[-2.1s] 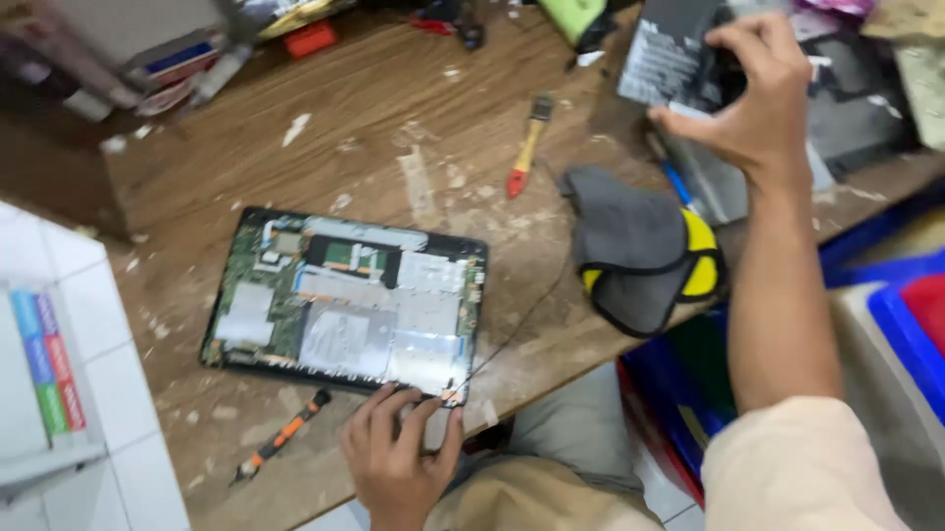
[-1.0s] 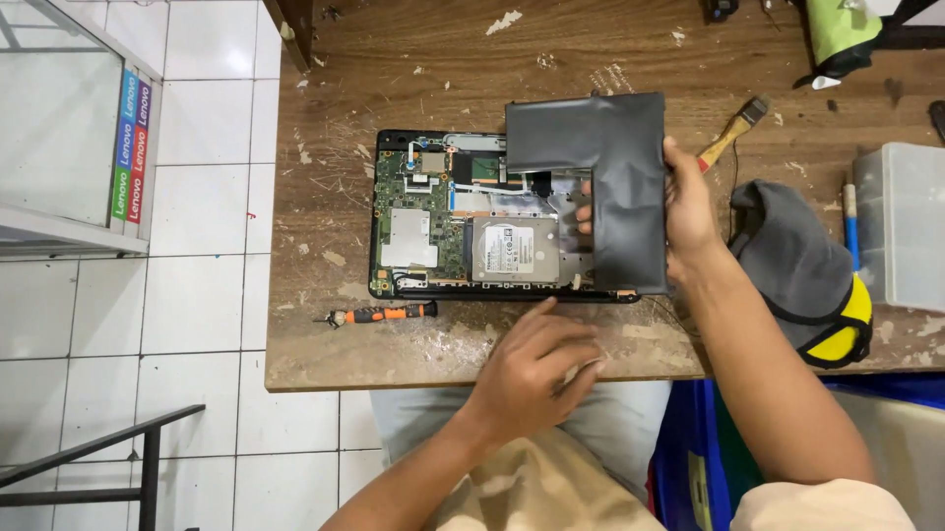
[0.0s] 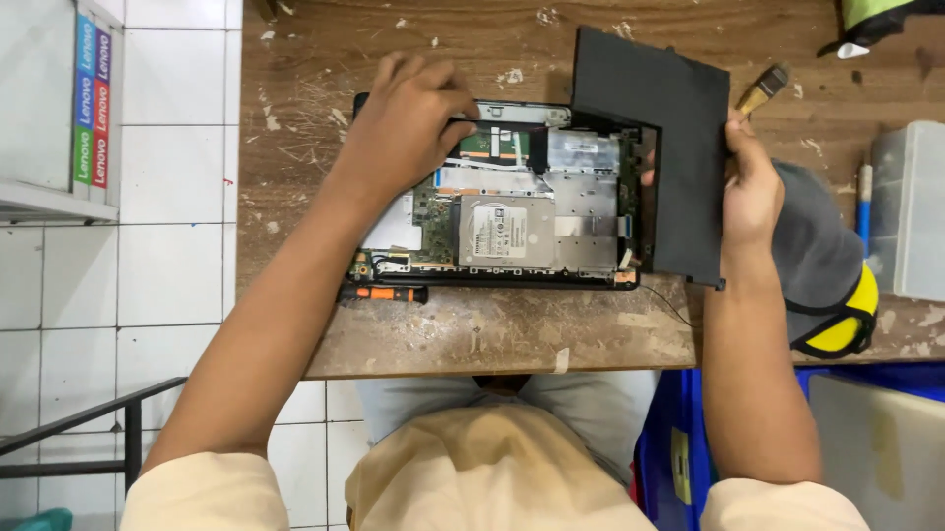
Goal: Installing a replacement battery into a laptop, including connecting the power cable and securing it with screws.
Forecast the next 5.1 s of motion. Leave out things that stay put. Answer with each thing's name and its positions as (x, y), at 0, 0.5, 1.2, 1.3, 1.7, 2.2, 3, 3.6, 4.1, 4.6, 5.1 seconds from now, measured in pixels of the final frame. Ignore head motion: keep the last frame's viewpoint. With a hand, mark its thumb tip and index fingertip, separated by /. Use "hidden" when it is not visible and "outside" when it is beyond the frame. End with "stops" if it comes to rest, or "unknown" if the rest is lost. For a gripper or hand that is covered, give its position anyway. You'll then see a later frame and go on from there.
black L-shaped laptop battery: (676, 125) (719, 113) (723, 118) (716, 117) (721, 119) (739, 111) (698, 117) (721, 115) (647, 138) (590, 159) (582, 179)
left hand: (477, 135)/(472, 120) (470, 144)/(465, 116) (457, 100)/(452, 104) (455, 95)/(452, 100) (445, 85)/(450, 79) (453, 90)/(455, 89) (448, 83)/(454, 86) (518, 228)/(535, 131) (495, 164)/(492, 158) (470, 152)/(444, 167) (447, 190)/(434, 171)
right hand: (731, 124)/(686, 107) (767, 120)/(708, 114) (769, 122)/(710, 123) (764, 123)/(703, 125) (768, 121)/(705, 122) (792, 113)/(721, 121) (750, 130)/(735, 135) (698, 161)/(730, 97) (664, 152)/(679, 107) (660, 291)/(621, 151) (643, 285)/(612, 219)

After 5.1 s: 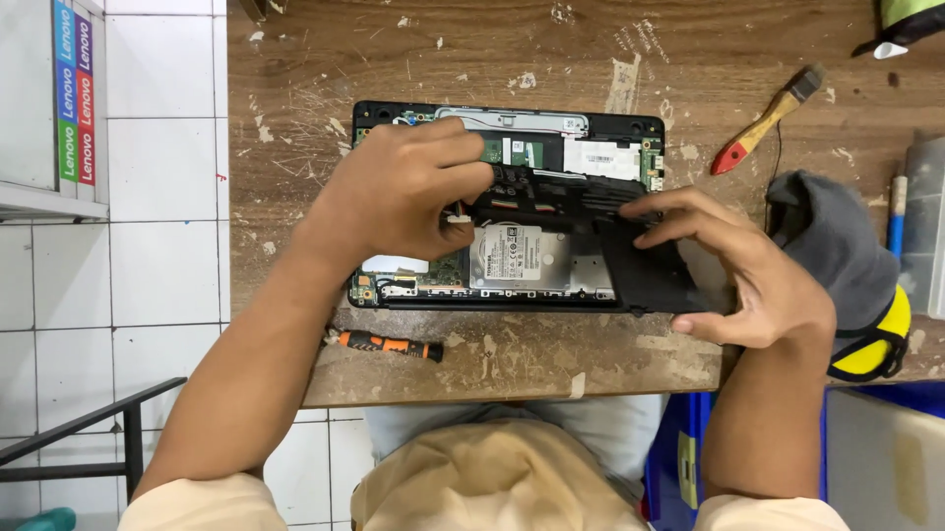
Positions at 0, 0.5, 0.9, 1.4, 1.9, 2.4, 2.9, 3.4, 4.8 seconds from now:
black L-shaped laptop battery: (605, 207) (587, 191) (575, 185) (579, 184) (577, 185) (578, 184) (576, 184) (577, 182) (550, 232)
left hand: (457, 212)/(444, 196) (457, 222)/(462, 200) (459, 206)/(467, 186) (487, 193)/(490, 111) (486, 220)/(496, 123) (485, 206)/(497, 132) (486, 210)/(498, 125) (487, 209)/(493, 128) (468, 298)/(434, 277)
right hand: (672, 324)/(637, 248) (628, 320)/(628, 249) (627, 299)/(622, 212) (632, 228)/(666, 163) (649, 199)/(671, 183) (627, 253)/(644, 195) (636, 304)/(629, 209) (641, 298)/(641, 214) (661, 220)/(654, 174)

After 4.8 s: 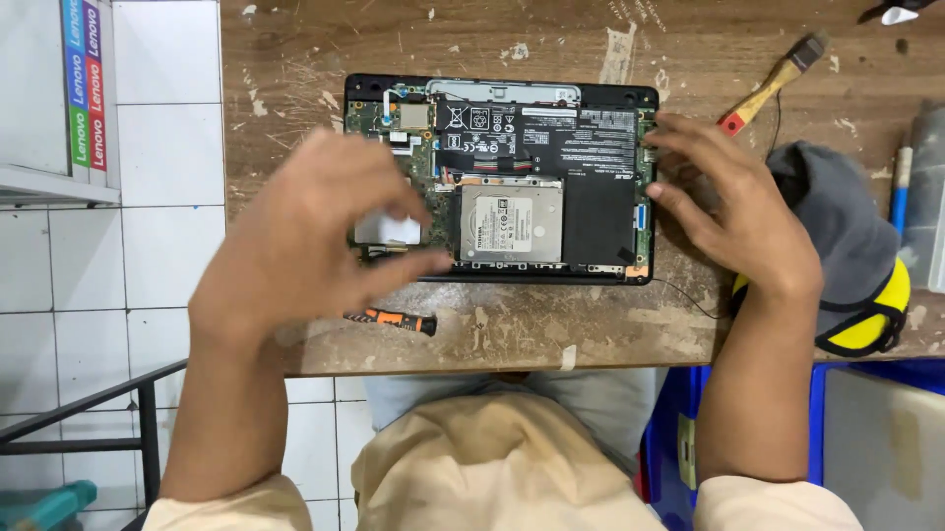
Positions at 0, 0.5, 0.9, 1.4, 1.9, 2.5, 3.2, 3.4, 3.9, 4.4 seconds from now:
opened laptop chassis: (499, 180) (500, 182) (496, 164) (494, 161) (500, 166) stops
orange and black screwdriver: (387, 317) (419, 335) (428, 292) (398, 203) (372, 236) (357, 247) (548, 337) (572, 321) (587, 325) (590, 329)
left hand: (450, 262)/(417, 242) (434, 343)/(426, 328) (433, 312)/(426, 293) (413, 215)/(399, 212) (396, 236)/(378, 212) (374, 278)/(345, 252) (528, 356)/(514, 309) (531, 338)/(502, 278) (534, 347)/(522, 315) (528, 345)/(523, 329)
right hand: (650, 190)/(644, 143) (640, 151)/(649, 83) (665, 155)/(662, 116) (632, 271)/(632, 250) (519, 334)/(524, 304) (491, 321)/(497, 319) (554, 358)/(594, 274) (575, 324)/(596, 314) (596, 326)/(611, 314) (593, 326)/(625, 320)

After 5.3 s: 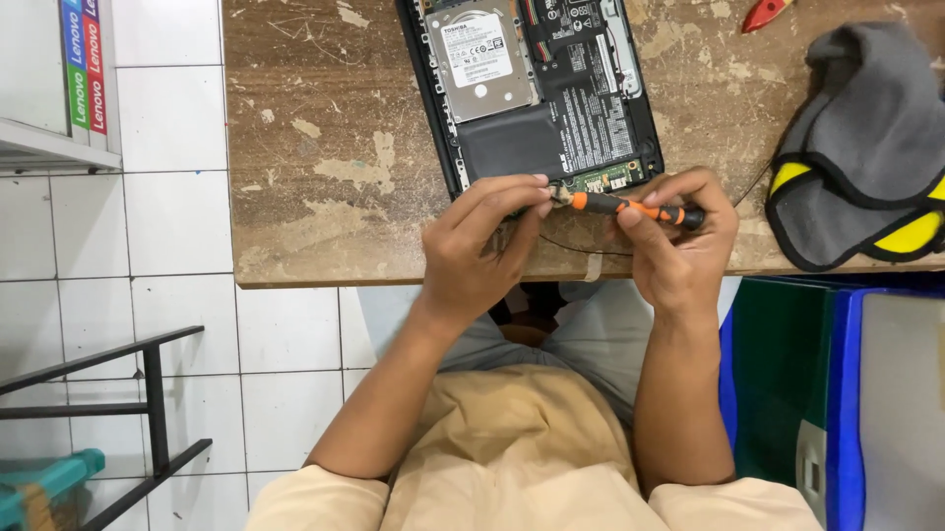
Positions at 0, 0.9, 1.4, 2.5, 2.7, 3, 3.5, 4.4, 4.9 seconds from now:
orange and black screwdriver: (623, 207) (635, 203) (639, 198) (662, 151) (655, 150) (645, 154) (605, 166) (637, 146) (633, 136)
left hand: (544, 197)/(554, 192) (542, 202)/(538, 195) (544, 207)/(546, 206) (541, 188)/(554, 169) (544, 183)/(550, 166) (545, 183)/(551, 167) (545, 185)/(552, 166) (660, 156)/(644, 145) (655, 146)/(630, 141)
right hand: (620, 207)/(648, 209) (640, 203)/(680, 179) (643, 196)/(689, 184) (647, 168)/(724, 115) (640, 168)/(713, 117) (632, 176)/(696, 127) (607, 176)/(622, 142) (616, 154)/(610, 139) (598, 166)/(605, 157)

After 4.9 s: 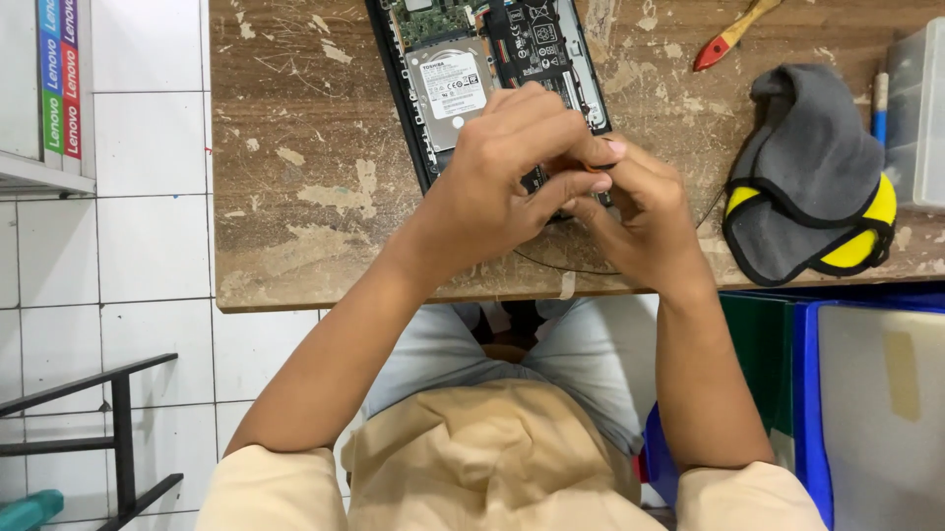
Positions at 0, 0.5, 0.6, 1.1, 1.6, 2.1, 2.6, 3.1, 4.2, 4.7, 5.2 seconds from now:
orange and black screwdriver: (595, 165) (594, 161) (606, 160) (600, 160) (591, 158) (580, 168) (580, 181) (594, 162) (586, 172) stops
left hand: (612, 175)/(590, 171) (603, 160)/(586, 167) (608, 167)/(628, 147) (612, 166)/(596, 164) (600, 164)/(592, 159) (596, 169)/(596, 161) (599, 170)/(608, 164) (596, 177)/(617, 151) (587, 177)/(584, 129) (595, 187)/(617, 144) (590, 176)/(601, 164)
right hand: (566, 192)/(573, 183) (560, 189)/(556, 177) (567, 182)/(601, 195) (568, 176)/(586, 185) (553, 181)/(568, 190) (551, 190)/(560, 194) (549, 191)/(564, 182) (561, 183)/(579, 185) (558, 183)/(564, 193) (565, 192)/(552, 198) (558, 185)/(555, 189)

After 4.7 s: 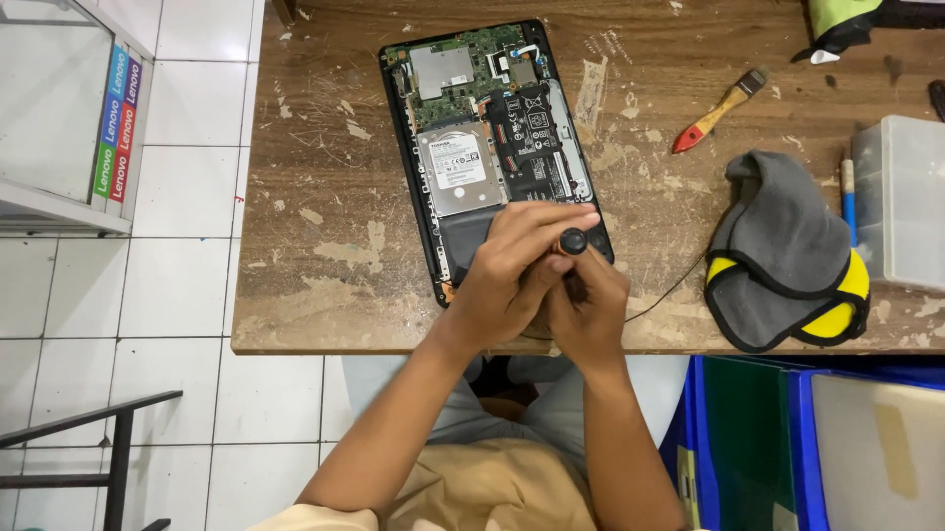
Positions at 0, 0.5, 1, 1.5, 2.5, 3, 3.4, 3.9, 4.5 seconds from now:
orange and black screwdriver: (569, 248) (569, 242) (566, 233) (565, 227) (568, 235) (572, 233) (565, 241) (563, 235) (564, 232)
left hand: (573, 259)/(594, 222) (569, 250)/(581, 238) (566, 243)/(576, 233) (562, 235)/(567, 230) (580, 249)/(573, 239) (580, 245)/(587, 230) (583, 257)/(571, 239) (576, 246)/(575, 235) (571, 246)/(580, 230)
right hand: (555, 258)/(543, 262) (548, 252)/(545, 255) (544, 251)/(538, 248) (555, 252)/(544, 230) (556, 249)/(559, 248) (552, 250)/(549, 247) (553, 248)/(558, 263) (552, 244)/(564, 243) (552, 248)/(547, 246)

